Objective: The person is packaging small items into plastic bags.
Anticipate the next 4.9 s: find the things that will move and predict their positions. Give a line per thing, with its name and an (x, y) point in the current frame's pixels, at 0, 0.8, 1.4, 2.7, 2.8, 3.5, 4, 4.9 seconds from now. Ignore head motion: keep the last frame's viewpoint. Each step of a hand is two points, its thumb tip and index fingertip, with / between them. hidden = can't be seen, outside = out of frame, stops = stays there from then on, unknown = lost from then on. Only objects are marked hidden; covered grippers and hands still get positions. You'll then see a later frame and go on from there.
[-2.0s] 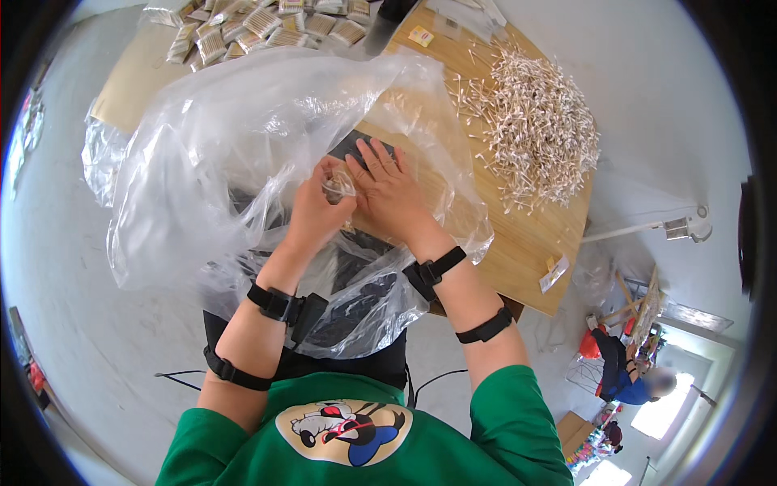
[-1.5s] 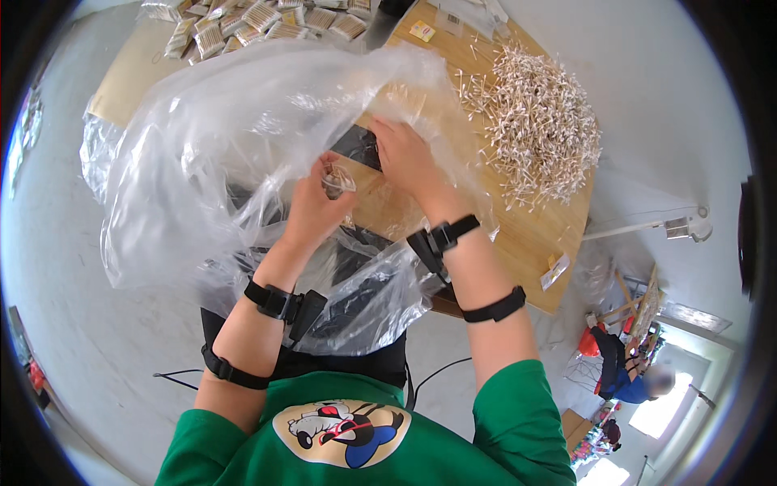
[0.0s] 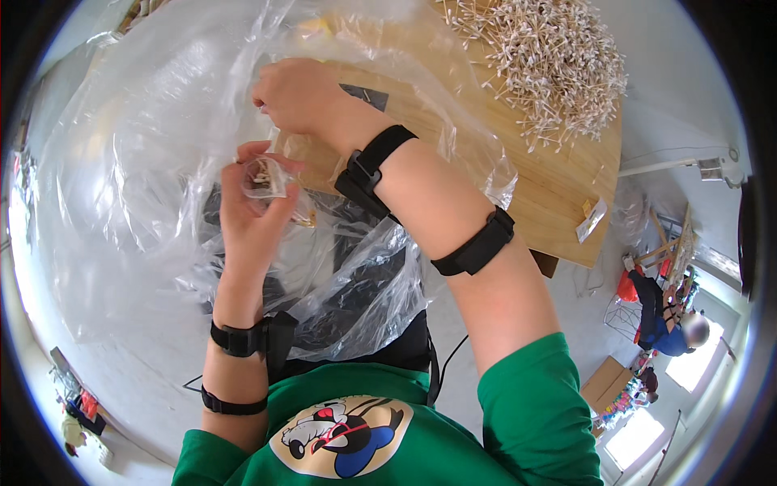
small clear bag of cotton swabs with yellow label: (272, 183) (256, 190) (265, 187) (247, 195) (249, 196) (268, 183) (290, 158) hidden
left hand: (292, 185)/(270, 146) (274, 192)/(248, 150) (277, 184)/(255, 147) (239, 185)/(228, 145) (240, 181)/(230, 142) (268, 178)/(255, 139) (309, 164)/(294, 133) (373, 147)/(360, 109)
right hand: (268, 106)/(268, 106) (291, 104)/(287, 105) (334, 111)/(332, 89) (397, 119)/(395, 79) (401, 120)/(401, 80) (301, 129)/(300, 123) (354, 107)/(358, 105) outside

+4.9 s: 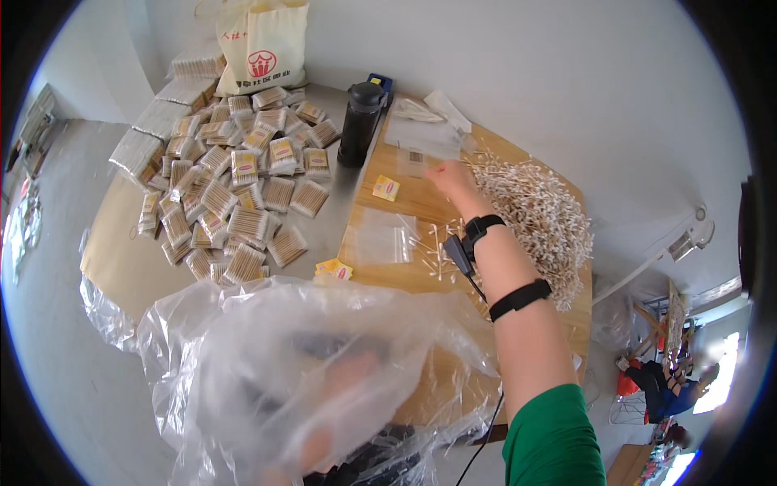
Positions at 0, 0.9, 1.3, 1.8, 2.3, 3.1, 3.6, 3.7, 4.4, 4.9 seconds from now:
empty clear zip bag with barcode: (415, 159) (498, 230) (462, 455) outside outside outside (400, 480) (401, 479) outside outside
left hand: (381, 380)/(370, 352) (400, 403)/(396, 385) (446, 467)/(456, 439) outside outside outside (408, 485)/(404, 478) (409, 485)/(402, 479) outside outside/(407, 483)
right hand: (423, 174)/(435, 176) (504, 258)/(515, 258) (471, 458)/(482, 452) outside outside (459, 430)/(453, 431) (454, 427)/(447, 434) (456, 426)/(450, 432) outside outside

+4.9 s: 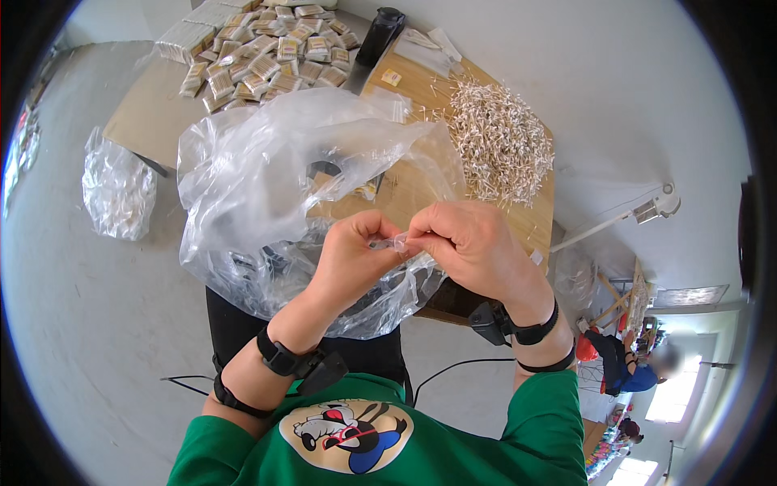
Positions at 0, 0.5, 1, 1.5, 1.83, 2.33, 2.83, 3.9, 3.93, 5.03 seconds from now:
empty clear zip bag with barcode: (398, 247) (402, 240) (401, 233) (401, 225) (400, 222) (391, 230) (397, 231) (390, 224) (390, 225) (411, 223)
left hand: (416, 246)/(397, 245) (417, 245)/(403, 241) (393, 213)/(406, 217) (386, 203)/(389, 213) (384, 198)/(385, 210) (386, 219)/(375, 223) (407, 225)/(400, 222) (381, 205)/(379, 208) (380, 205)/(379, 208) (384, 249)/(383, 242)
right hand: (420, 239)/(420, 233) (432, 236)/(433, 226) (431, 225)/(437, 219) (431, 218)/(440, 216) (429, 217)/(433, 212) (418, 230)/(423, 230) (424, 226)/(427, 227) (416, 220)/(420, 220) (418, 220)/(421, 219) (440, 194)/(440, 202)

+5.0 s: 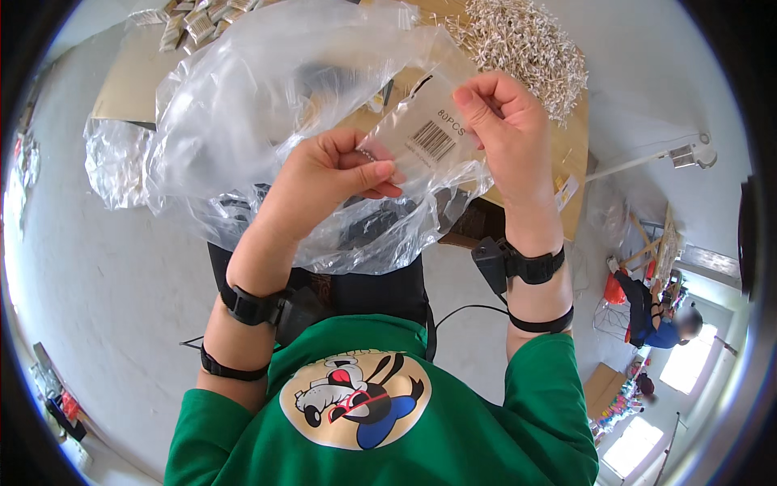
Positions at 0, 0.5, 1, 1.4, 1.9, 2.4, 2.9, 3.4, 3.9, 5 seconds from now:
large clear plastic bag: (303, 131) (303, 131) (303, 131) (303, 131) (303, 131) (303, 131) (303, 131) (303, 131) (303, 131) (320, 146)
empty clear zip bag with barcode: (425, 134) (423, 136) (438, 137) (440, 138) (442, 143) (439, 156) (448, 134) outside outside outside
left hand: (388, 165)/(389, 157) (346, 127)/(377, 146) (365, 142)/(389, 171) (421, 198)/(410, 181) (388, 154)/(401, 166) (414, 172)/(411, 163) (381, 129)/(411, 155) (362, 174)/(354, 138) (343, 188)/(342, 173) (294, 253)/(308, 239)
right hand: (455, 92)/(457, 104) (466, 99)/(465, 107) (481, 97)/(481, 106) (486, 99)/(486, 107) (491, 106)/(491, 117) (484, 116)/(482, 125) (497, 101)/(488, 110) outside outside (440, 224)/(435, 218)

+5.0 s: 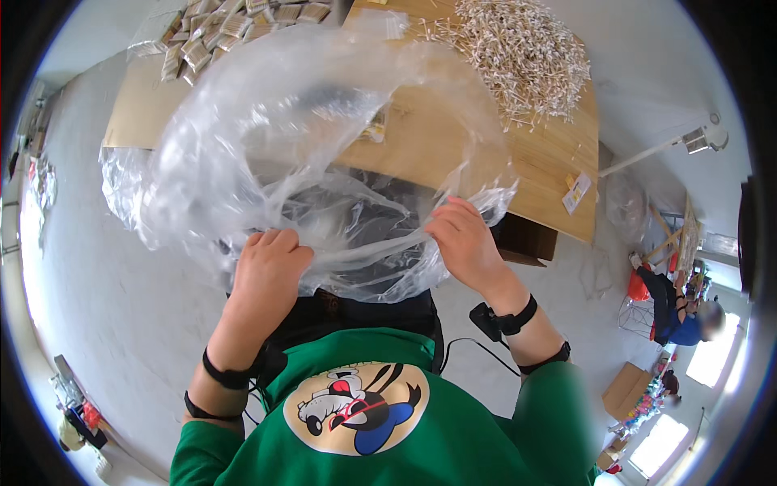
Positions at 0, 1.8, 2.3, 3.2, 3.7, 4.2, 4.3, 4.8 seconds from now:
small clear bag of cotton swabs with yellow label: (373, 130) (332, 155) (332, 152) (334, 155) (389, 158) (406, 155) (406, 155) (389, 148)
left hand: (294, 271)/(307, 258) (348, 159)/(323, 126) (344, 161)/(327, 131) (342, 166)/(332, 148) (393, 168)/(385, 129) (411, 162)/(402, 134) (410, 161)/(402, 133) (390, 159)/(386, 130)
right hand: (440, 235)/(433, 230) (354, 151)/(355, 124) (396, 135)/(416, 106) (407, 100)/(413, 103) (415, 108)/(421, 114) (404, 135)/(410, 137) (403, 136)/(408, 137) (425, 110)/(422, 94)

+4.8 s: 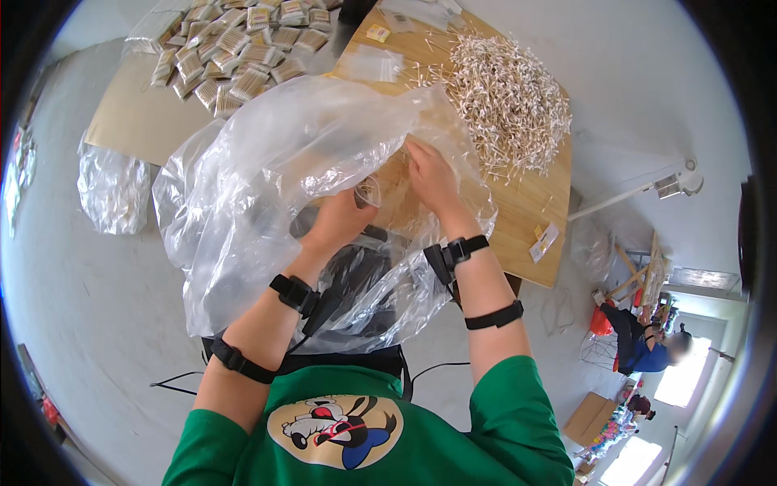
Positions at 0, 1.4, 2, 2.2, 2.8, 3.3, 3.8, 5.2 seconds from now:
small clear bag of cotton swabs with yellow label: (368, 193) (356, 191) (365, 190) (378, 197) (368, 198) (367, 205) (366, 206) (337, 193)
left hand: (369, 205)/(368, 176) (360, 202)/(355, 180) (365, 205)/(362, 181) (374, 205)/(374, 178) (369, 211)/(369, 182) (367, 220)/(366, 193) (367, 221)/(365, 193) (343, 204)/(337, 181)
right hand: (407, 159)/(406, 142) (386, 162)/(398, 158) (414, 148)/(418, 154) (395, 163)/(403, 170) (405, 176)/(408, 160) (402, 160)/(412, 154) (413, 148)/(416, 153) (364, 168)/(382, 137)

